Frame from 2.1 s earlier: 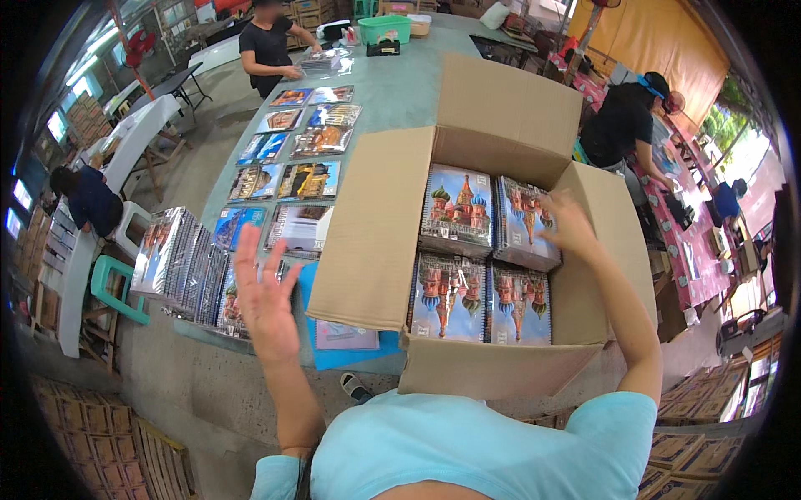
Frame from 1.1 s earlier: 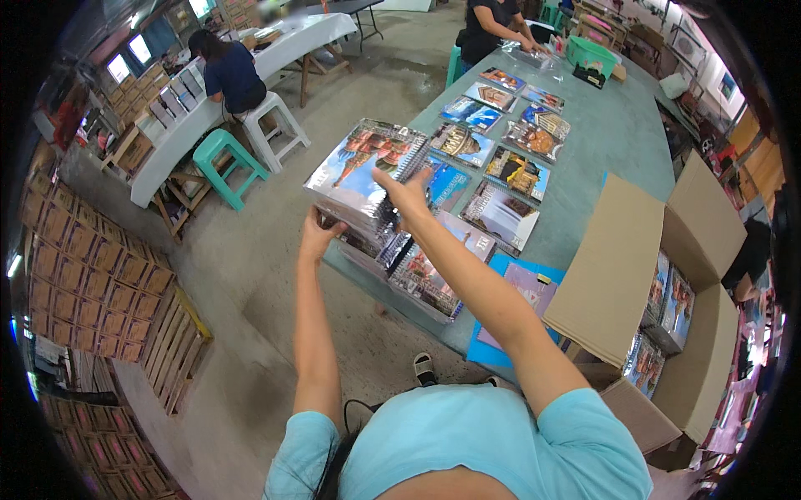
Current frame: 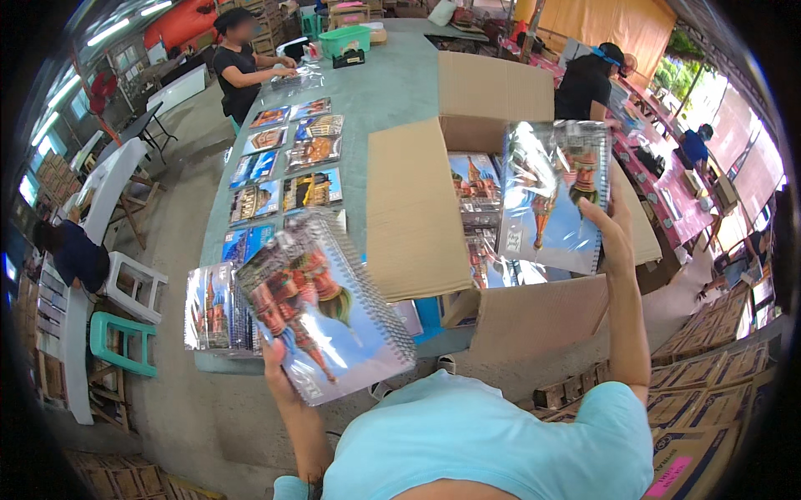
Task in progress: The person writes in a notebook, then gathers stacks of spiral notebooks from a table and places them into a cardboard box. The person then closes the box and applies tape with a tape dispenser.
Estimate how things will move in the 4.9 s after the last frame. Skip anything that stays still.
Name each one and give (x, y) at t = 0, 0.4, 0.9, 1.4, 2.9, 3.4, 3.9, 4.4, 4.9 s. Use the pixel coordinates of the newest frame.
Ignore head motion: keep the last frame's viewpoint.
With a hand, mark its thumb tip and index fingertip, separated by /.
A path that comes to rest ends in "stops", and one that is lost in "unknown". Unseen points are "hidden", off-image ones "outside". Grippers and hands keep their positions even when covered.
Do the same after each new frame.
wrapped pack of cathedral notebooks: (554, 196) (559, 259) hidden hidden hidden hidden hidden hidden hidden
wrapped pack of cathedral notebooks: (325, 309) (395, 269) (585, 209) (555, 248) stops
wrapped pack of cathedral notebooks: (285, 309) (285, 309) (285, 309) (285, 309) (304, 305) (351, 300) (445, 223) (485, 164) (474, 167)
wrapped pack of cathedral notebooks: hidden hidden hidden hidden hidden (268, 326) (308, 324) (364, 275) (557, 160)
left hand: (275, 343)/(284, 313) (339, 312)/(348, 276) (489, 219)/(445, 173) (405, 295)/(402, 289) (274, 349)/(290, 340) (279, 346)/(235, 300) (270, 352)/(255, 322) (299, 315)/(311, 283) (507, 180)/(486, 145)
right hand: (584, 201)/(588, 172) (517, 275)/(514, 234) (610, 213)/(614, 175) (621, 282)/(613, 281) (319, 300)/(325, 287) (353, 308)/(332, 308) (505, 244)/(493, 230) (508, 165)/(517, 160) (593, 148)/(596, 105)

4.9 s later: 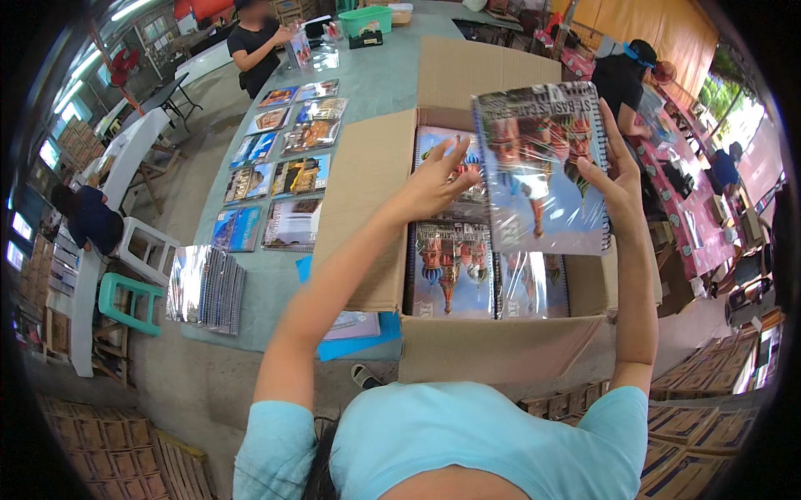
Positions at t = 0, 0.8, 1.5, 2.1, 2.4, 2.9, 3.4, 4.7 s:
wrapped pack of cathedral notebooks: (542, 169) (526, 174) (529, 175) (529, 175) (529, 175) hidden hidden hidden
wrapped pack of cathedral notebooks: (190, 284) (190, 284) (210, 276) (286, 271) (317, 263) (513, 225) hidden (544, 264)
wrapped pack of cathedral notebooks: (215, 290) (215, 290) (227, 310) (198, 286) (193, 282) (277, 279) (515, 227) (470, 259)
wrapped pack of cathedral notebooks: (233, 297) (233, 297) (233, 297) (233, 297) (233, 297) (233, 297) (233, 297) (216, 287)
left hand: (476, 187)/(461, 143) (472, 219)/(472, 188) (177, 288)/(199, 286) (190, 320)/(173, 267) (186, 336)/(160, 258) (227, 319)/(243, 288) (476, 257)/(439, 187) (242, 298)/(224, 292)
right hand: (579, 159)/(595, 104) (510, 217)/(514, 172) (209, 269)/(241, 259) (275, 278)/(268, 284) (345, 278)/(333, 270) (541, 230)/(544, 217) (578, 237)/(588, 171) (292, 359)/(284, 340)

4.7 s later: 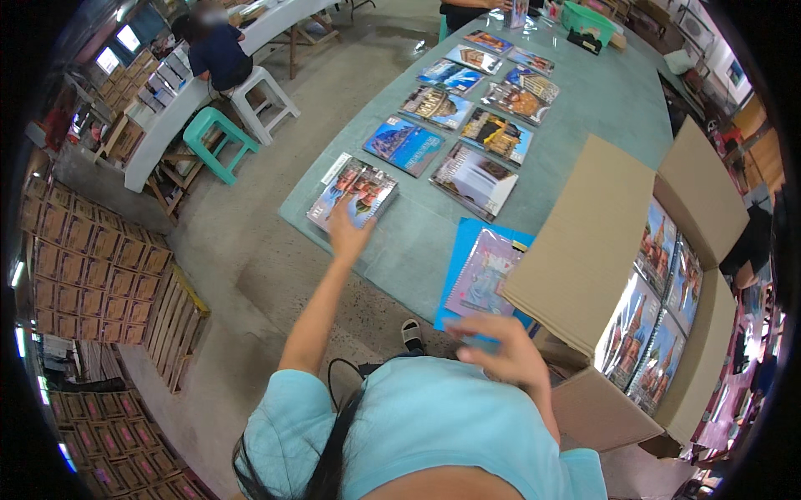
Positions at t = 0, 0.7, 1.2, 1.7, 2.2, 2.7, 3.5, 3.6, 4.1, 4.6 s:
wrapped pack of cathedral notebooks: (353, 195) (376, 198) (678, 293) (659, 227) (732, 429) hidden hidden hidden hidden hidden
left hand: (375, 220)/(356, 203) (389, 245)/(371, 187) (444, 294)/(450, 158) (571, 469)/(592, 458) (637, 483)/(655, 471) (651, 468)/(661, 459) unknown
right hand: (462, 351)/(454, 321) (401, 222)/(398, 208) (676, 360)/(704, 341) (663, 270)/(684, 257) outside unknown

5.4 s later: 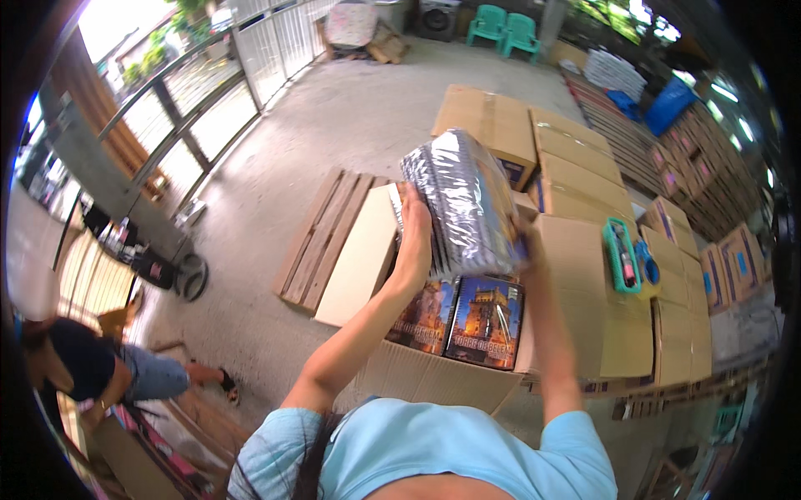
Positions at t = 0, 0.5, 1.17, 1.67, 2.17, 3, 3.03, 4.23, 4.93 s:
wrapped pack of blue tower notebooks: (482, 200) (551, 299) (506, 241) (502, 234) stops
wrapped pack of blue tower notebooks: (438, 212) (425, 288) (328, 305) (315, 304) (302, 316) (417, 295) stops
wrapped pack of blue tower notebooks: (425, 216) (425, 216) (425, 216) (429, 224) (458, 293) (505, 322) (503, 314) (492, 311) (492, 311)
left hand: (432, 213)/(421, 184) (373, 308)/(371, 247) (274, 334)/(288, 313) (266, 339)/(282, 323) (264, 356)/(275, 336) (423, 304)/(421, 261) (425, 304)/(423, 262) (446, 260)/(444, 230) (384, 250)/(394, 249)
right hand: (510, 216)/(492, 209) (571, 325)/(580, 298) (501, 282)/(509, 245) (435, 238)/(461, 215) (492, 286)/(477, 283) (537, 329)/(548, 299) (534, 323)/(548, 294) (465, 240)/(486, 215) (417, 274)/(445, 245)

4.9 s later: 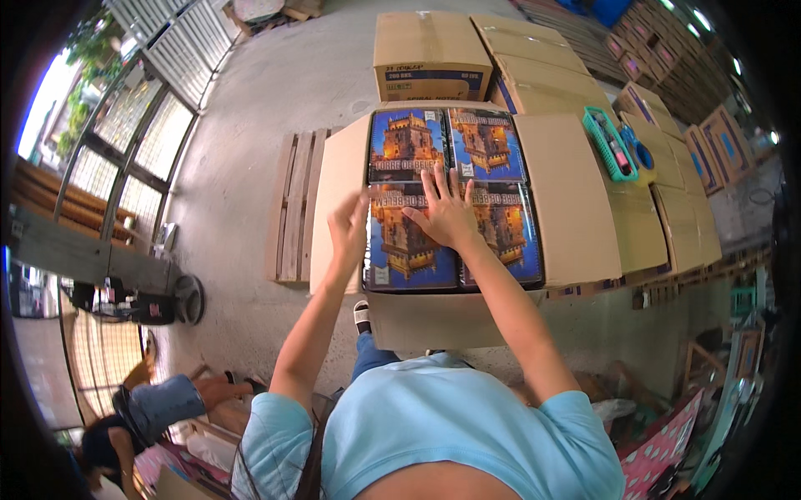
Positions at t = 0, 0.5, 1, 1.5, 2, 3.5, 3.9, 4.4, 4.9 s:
cardboard box of tower notebooks: (453, 206) (442, 208) (437, 199) (474, 204) (448, 196) (453, 195) (451, 205) stops
left hand: (364, 198)/(375, 194) (364, 85)/(389, 101) (310, 200)/(322, 198) (424, 233)/(441, 206) (436, 190)/(445, 159) (404, 183)/(386, 141) (455, 125)/(445, 105) (454, 124)/(448, 110) (455, 123)/(445, 101)
right hand: (407, 213)/(428, 173) (532, 375)/(524, 352) (439, 184)/(462, 162) (607, 204)/(627, 209) (438, 215)/(460, 176) (506, 191)/(523, 168) (477, 218)/(504, 178) (517, 174)/(552, 139) (458, 222)/(477, 179)

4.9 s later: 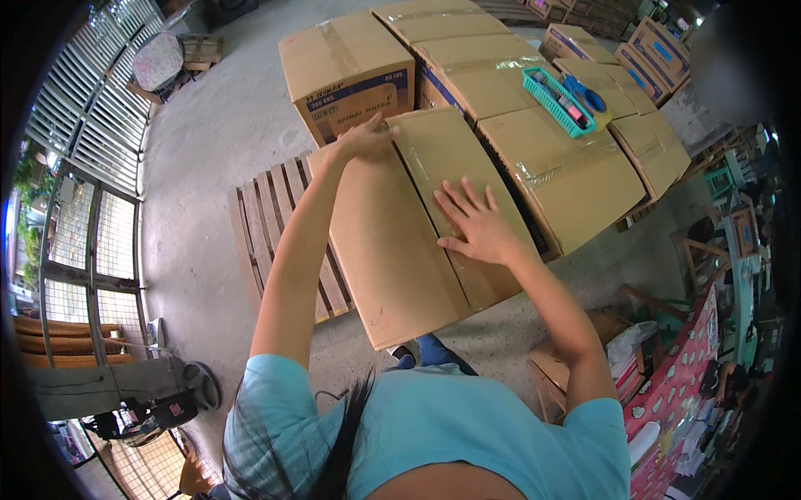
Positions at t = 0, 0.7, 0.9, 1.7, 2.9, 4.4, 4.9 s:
blue tape dispenser with tape roll: (586, 99) (586, 99) (586, 99) (584, 102) (435, 225) (418, 166) (487, 317)
left hand: (398, 135)/(379, 114) (398, 137)/(394, 118) (396, 140)/(392, 122) (390, 146)/(392, 123) (427, 133)/(422, 142) (402, 141)/(398, 133) (431, 228)/(451, 189)
right hand: (439, 243)/(442, 191) (313, 269)/(300, 247) (374, 318)/(347, 306) (571, 98)/(589, 84) (438, 246)/(456, 190) (392, 144)/(407, 133) (462, 304)/(472, 278)

